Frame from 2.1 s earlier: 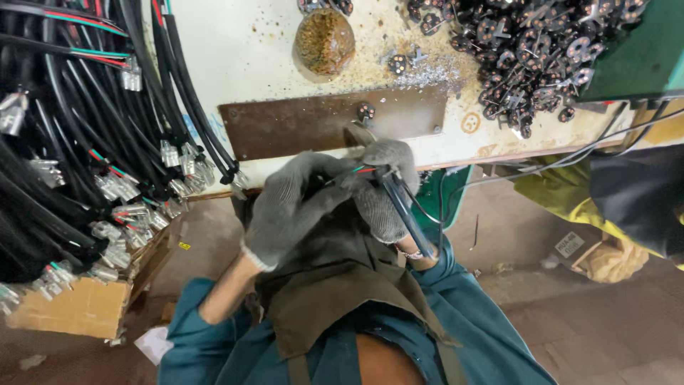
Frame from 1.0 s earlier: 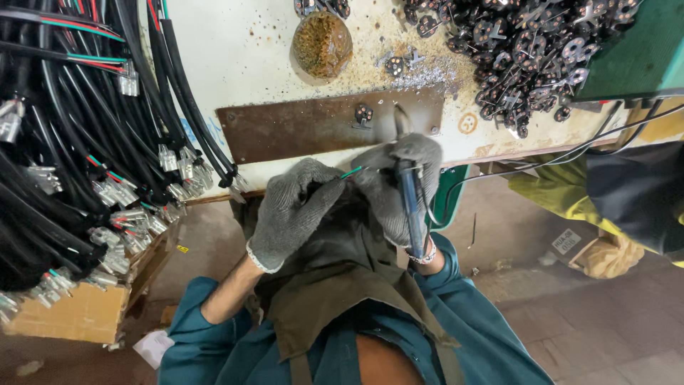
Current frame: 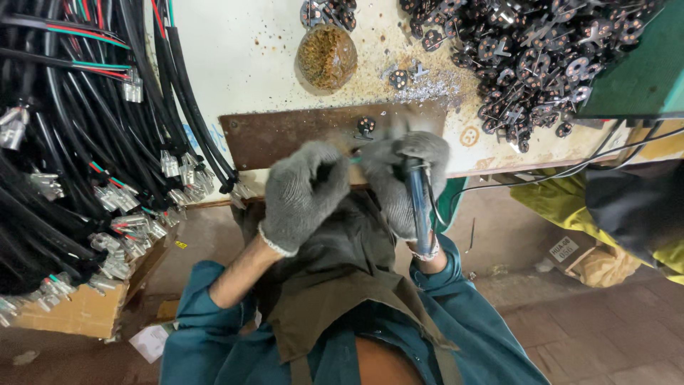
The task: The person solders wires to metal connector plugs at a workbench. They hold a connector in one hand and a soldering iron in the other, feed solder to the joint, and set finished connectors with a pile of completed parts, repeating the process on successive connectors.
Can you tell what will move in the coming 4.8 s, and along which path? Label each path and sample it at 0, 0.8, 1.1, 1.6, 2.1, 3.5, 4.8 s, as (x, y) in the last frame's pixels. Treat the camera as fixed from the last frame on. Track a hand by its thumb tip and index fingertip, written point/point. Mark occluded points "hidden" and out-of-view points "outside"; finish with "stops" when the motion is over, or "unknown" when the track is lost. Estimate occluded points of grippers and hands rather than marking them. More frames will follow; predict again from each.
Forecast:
soldering iron with blue handle: (418, 182) (379, 172) (399, 196) (390, 195) (386, 194) (385, 190) (386, 198)
black cable with red and green wires: (321, 173) (299, 171) (303, 169) (303, 171) (294, 176) (295, 172) (300, 179)
small round metal connector: (366, 126) (346, 137) stops
left hand: (337, 166)/(335, 157) (329, 152)/(324, 144) (331, 150)/(330, 140) (336, 150)/(331, 140) (343, 151)/(337, 139) (343, 154)/(338, 141) (342, 136)/(335, 141)
right hand: (372, 162)/(406, 144) (341, 156)/(374, 143) (372, 194)/(385, 175) (370, 184)/(371, 175) (367, 173)/(373, 172) (363, 169)/(370, 166) (353, 176)/(376, 173)

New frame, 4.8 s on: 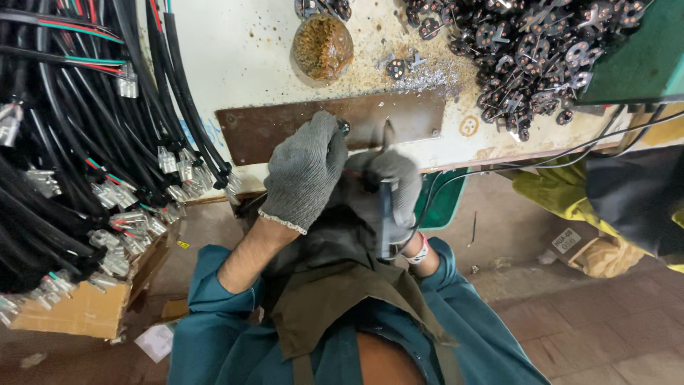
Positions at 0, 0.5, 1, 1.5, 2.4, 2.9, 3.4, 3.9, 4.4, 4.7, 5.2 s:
soldering iron with blue handle: (386, 190) (394, 176) (399, 174) (409, 175) (380, 171) (380, 169) (384, 167) (395, 190) (388, 190) stops
black cable with red and green wires: (299, 173) (309, 165) (313, 168) (299, 164) (309, 172) (309, 166) (307, 162) stops
small round metal connector: (343, 126) (338, 124) (344, 124) (313, 108) (339, 142) (340, 134) stops
left hand: (341, 129)/(333, 134) (334, 156)/(333, 148) (336, 154)/(333, 150) (320, 144)/(315, 140) (324, 165)/(324, 156) (336, 157)/(335, 147) (335, 145)/(332, 136) stops
right hand: (353, 170)/(376, 165) (348, 168)/(381, 144) (362, 163)/(372, 144) (372, 155)/(404, 149) (344, 160)/(365, 149) (343, 166)/(370, 145) (343, 156)/(354, 135) (372, 174)/(382, 163) (360, 179)/(363, 168) (366, 170)/(367, 167) (365, 172)/(366, 166)

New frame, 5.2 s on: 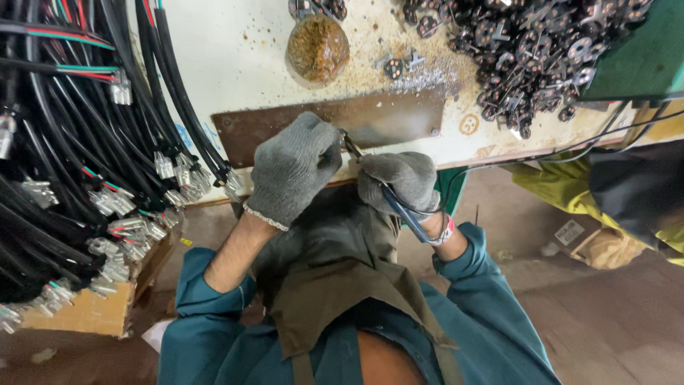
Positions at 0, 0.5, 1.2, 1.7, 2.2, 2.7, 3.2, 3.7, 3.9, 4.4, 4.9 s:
soldering iron with blue handle: (386, 189) (382, 189) (429, 118) (408, 152) (372, 171) (407, 159) (375, 156) (429, 152) (430, 153) (424, 152) (415, 157)
small round metal connector: (393, 68) (393, 68) (393, 71) (383, 112) (377, 114) (371, 115) stops
black cable with red and green wires: (173, 104) (173, 104) (173, 104) (173, 104) (173, 104) (173, 104) (173, 104) (173, 104) (173, 104) (152, 69) (253, 146)
left hand: (334, 146)/(331, 142) (335, 149)/(331, 145) (336, 149)/(338, 137) (336, 146)/(337, 138) (334, 143)/(331, 144) (336, 143)/(331, 146) (338, 162)/(333, 147) (330, 156)/(335, 126) (349, 124)/(358, 81) (176, 98)/(150, 70) (258, 158)/(257, 136)
right hand: (364, 172)/(365, 167) (353, 180)/(363, 168) (390, 102)/(425, 88) (371, 134)/(399, 120) (373, 155)/(363, 131) (385, 138)/(393, 132) (346, 144)/(367, 125) (397, 134)/(432, 120) (394, 131)/(431, 119) (390, 137)/(420, 121) (372, 149)/(404, 127)

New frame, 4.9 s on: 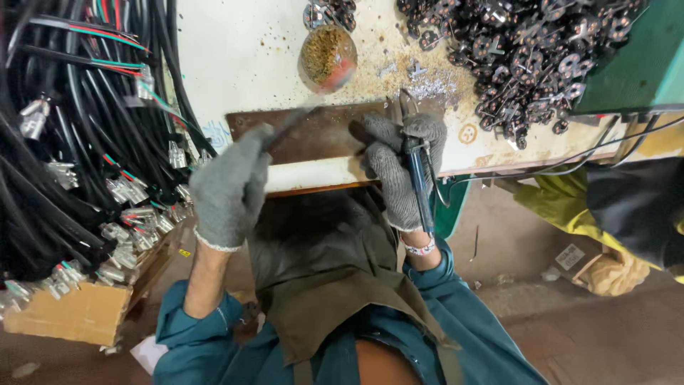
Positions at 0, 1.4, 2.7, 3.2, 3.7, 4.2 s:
soldering iron with blue handle: (416, 163) (417, 170) (397, 190) (403, 192) (419, 177) (407, 161)
black cable with red and green wires: (262, 144) (313, 208) (308, 200) (316, 193) (329, 178) (296, 109)
left hand: (265, 157)/(266, 136) (288, 228)/(291, 207) (332, 196)/(332, 181) (343, 191)/(342, 188) (354, 167)/(348, 162) (321, 94)/(307, 89)
right hand: (374, 154)/(405, 133) (370, 166)/(366, 150) (344, 197)/(360, 170) (356, 184)/(362, 172) (377, 162)/(385, 156) (363, 143)/(403, 137)

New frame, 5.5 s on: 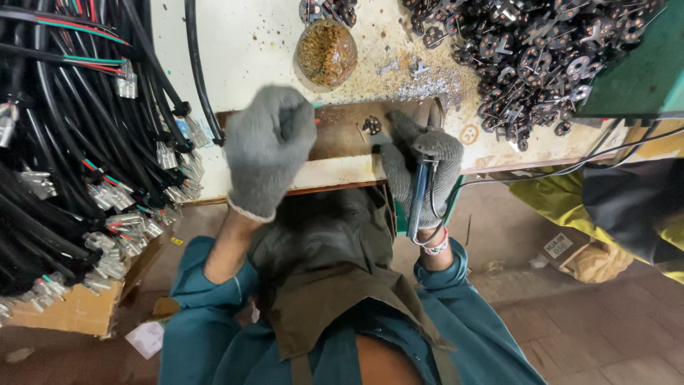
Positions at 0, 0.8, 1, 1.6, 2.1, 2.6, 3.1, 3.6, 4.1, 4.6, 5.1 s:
soldering iron with blue handle: (423, 171) (388, 174) (399, 196) (385, 198) (388, 191) (383, 190) (385, 192) (440, 172) (432, 190) (388, 154) (353, 202)
small round metal connector: (371, 125) (371, 125) (371, 125) (341, 136) stops
black cable with red and green wires: (283, 128) (300, 166) (301, 168) (293, 171) (293, 173) (293, 174) (293, 174) (292, 174) (295, 174) (294, 172) (306, 172)
left hand: (310, 111)/(302, 110) (328, 146)/(322, 139) (329, 148)/(329, 143) (336, 148)/(328, 140) (336, 152)/(334, 135) (337, 154)/(336, 134) (337, 151)/(334, 136) (339, 147)/(335, 138) (339, 150)/(339, 143) (341, 157)/(338, 145) (339, 141)/(329, 140)
right hand: (381, 149)/(408, 141) (343, 170)/(372, 156) (366, 179)/(389, 167) (363, 181)/(368, 174) (368, 173)/(370, 167) (364, 176)/(367, 168) (361, 175)/(368, 165) (430, 155)/(418, 145) (408, 161)/(401, 168) (361, 131)/(380, 117) (343, 190)/(344, 181)

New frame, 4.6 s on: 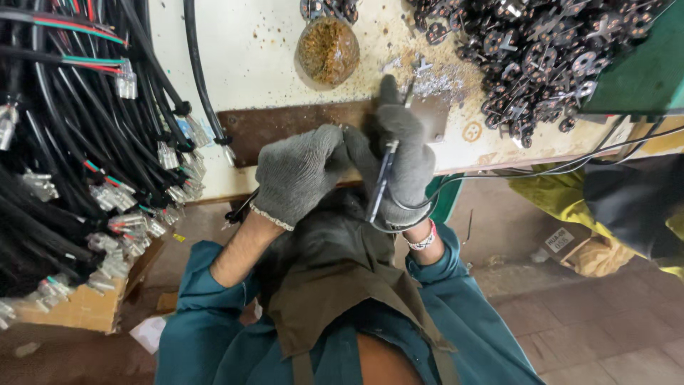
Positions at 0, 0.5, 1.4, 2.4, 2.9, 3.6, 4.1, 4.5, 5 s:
soldering iron with blue handle: (390, 152) (354, 200) (395, 185) (406, 179) (419, 169) (383, 172) (383, 171) (386, 171) (400, 191)
small round metal connector: (346, 137) (346, 135) (336, 132) (348, 137) (278, 28) (344, 143) (347, 139) stops
black cable with red and green wires: (296, 171) (307, 171) (307, 166) (316, 168) (274, 94) (309, 174) (321, 177) (305, 165) (303, 167)
left hand: (343, 155)/(340, 143) (341, 139)/(331, 138) (326, 161)/(324, 156) (329, 157)/(329, 154) (306, 58)/(294, 55) (331, 167)/(330, 155) (343, 163)/(345, 155) (337, 148)/(336, 138) (338, 151)/(340, 136)
right hand: (363, 129)/(382, 115) (345, 187)/(346, 179) (359, 169)/(385, 151) (368, 160)/(407, 149) (375, 147)/(398, 144) (349, 162)/(370, 150) (345, 170)/(372, 145) (346, 157)/(362, 142) (365, 178)/(373, 155)

